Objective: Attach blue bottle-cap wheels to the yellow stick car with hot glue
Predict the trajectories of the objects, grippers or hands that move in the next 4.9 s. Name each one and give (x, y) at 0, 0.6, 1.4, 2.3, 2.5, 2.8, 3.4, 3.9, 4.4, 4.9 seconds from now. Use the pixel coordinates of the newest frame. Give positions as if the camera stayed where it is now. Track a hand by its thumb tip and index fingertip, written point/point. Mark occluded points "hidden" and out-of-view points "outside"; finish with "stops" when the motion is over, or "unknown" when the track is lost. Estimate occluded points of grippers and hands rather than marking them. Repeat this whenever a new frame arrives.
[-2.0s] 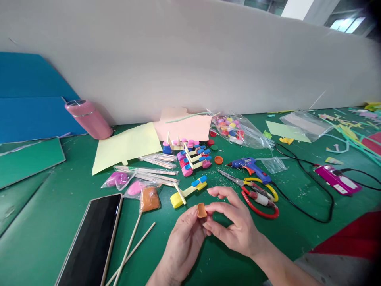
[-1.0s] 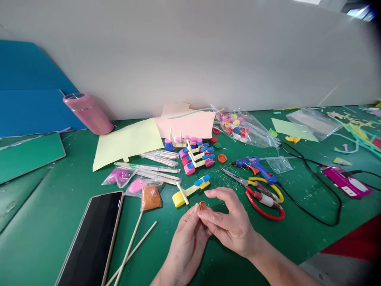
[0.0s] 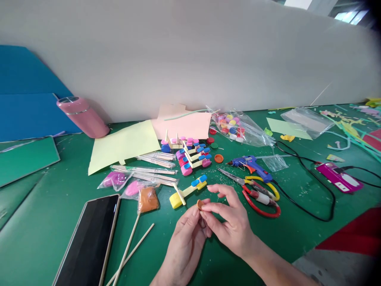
small orange clay piece: (199, 204) (200, 204) (205, 209) (211, 215) (210, 214) (208, 213) (205, 215) (206, 212) (211, 216) (207, 214)
left hand: (200, 209)/(207, 204) (198, 208)/(208, 202) (199, 209)/(210, 216) (213, 217)/(217, 221) (213, 218)/(217, 212) (212, 216)/(213, 209) (211, 218)/(214, 210) (208, 214)/(209, 207) (210, 216)/(214, 218) (210, 213)/(214, 219)
right hand: (207, 211)/(201, 210) (210, 210)/(202, 210) (210, 213)/(205, 205) (214, 220)/(205, 211) (214, 219)/(205, 211) (214, 219)/(206, 212) (212, 211)/(208, 212) (218, 208)/(208, 201) (212, 222)/(204, 214) (215, 221)/(204, 208)

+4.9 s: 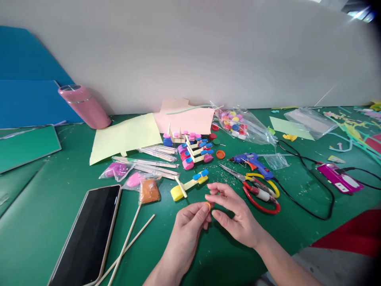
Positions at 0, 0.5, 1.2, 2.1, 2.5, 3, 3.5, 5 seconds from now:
small orange clay piece: (208, 207) (208, 207) (207, 206) (204, 205) (206, 206) (207, 206) (208, 208) (201, 204)
left hand: (211, 206)/(215, 212) (210, 205)/(214, 212) (208, 205)/(213, 210) (206, 203)/(210, 206) (207, 204)/(212, 207) (209, 207)/(213, 213) (211, 206)/(212, 219) (205, 203)/(208, 208)
right hand: (215, 214)/(205, 201) (214, 214)/(204, 203) (214, 214)/(205, 200) (211, 215)/(202, 199) (211, 211)/(202, 202) (212, 203)/(201, 205) stops

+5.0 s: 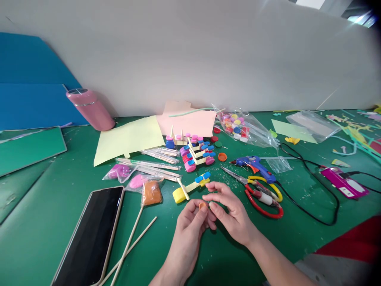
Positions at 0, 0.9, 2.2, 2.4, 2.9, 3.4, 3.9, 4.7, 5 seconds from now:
left hand: (207, 205)/(210, 211) (207, 205)/(213, 206) (206, 204)/(209, 205) (205, 204)/(207, 205) (204, 205)/(208, 206) (205, 205)/(208, 206) (204, 205)/(207, 206) (203, 205)/(203, 205) (204, 206)/(204, 205)
right hand: (213, 205)/(203, 201) (213, 207)/(202, 200) (213, 216)/(202, 202) (213, 217)/(201, 202) (214, 220)/(203, 203) (212, 223)/(202, 201) (212, 221)/(202, 201) (216, 218)/(205, 206) (214, 217)/(205, 208)

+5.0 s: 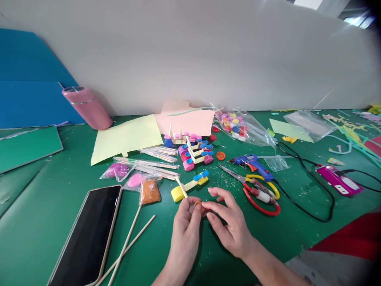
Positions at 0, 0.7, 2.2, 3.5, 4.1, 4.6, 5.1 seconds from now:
small orange clay piece: (201, 207) (202, 206) (203, 207) (209, 212) (206, 204) stops
left hand: (202, 204)/(202, 203) (207, 205)/(206, 205) (210, 207)/(211, 209) (208, 207)/(212, 205) (209, 208)/(208, 199) (209, 208)/(207, 199) (207, 204)/(204, 197)
right hand: (212, 215)/(203, 206) (213, 207)/(207, 203) (212, 213)/(202, 203) (218, 203)/(210, 198) (213, 207)/(207, 198) (212, 203)/(206, 201) (212, 206)/(207, 195)

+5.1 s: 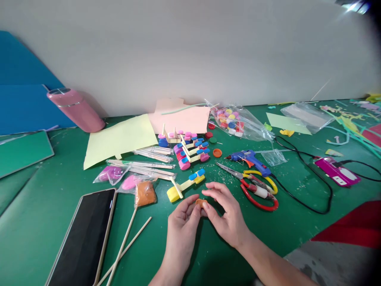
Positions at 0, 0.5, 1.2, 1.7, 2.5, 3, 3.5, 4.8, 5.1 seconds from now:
small orange clay piece: (201, 203) (204, 203) (206, 209) (209, 211) (209, 209) (209, 208) (204, 207) (202, 204) (202, 204)
left hand: (202, 204)/(200, 197) (201, 201)/(205, 201) (206, 207)/(209, 209) (210, 210)/(215, 212) (209, 208)/(215, 210) (209, 208)/(214, 211) (207, 210)/(208, 213) (208, 208)/(207, 216) (208, 207)/(207, 215)
right hand: (208, 205)/(202, 194) (211, 201)/(203, 198) (208, 216)/(202, 205) (209, 217)/(203, 206) (209, 216)/(204, 206) (212, 216)/(206, 201) (210, 209)/(204, 202) (208, 200)/(203, 201) (210, 202)/(203, 198)

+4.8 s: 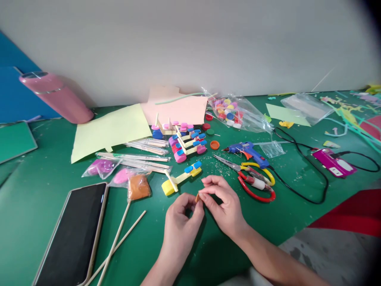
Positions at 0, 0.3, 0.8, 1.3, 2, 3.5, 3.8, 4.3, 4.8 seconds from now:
left hand: (204, 201)/(202, 209) (204, 200)/(202, 208) (203, 201)/(203, 205) (196, 196)/(196, 202) (200, 203)/(201, 208) (199, 200)/(200, 201) (199, 199)/(199, 202) (200, 198)/(199, 198) (200, 199)/(199, 199)

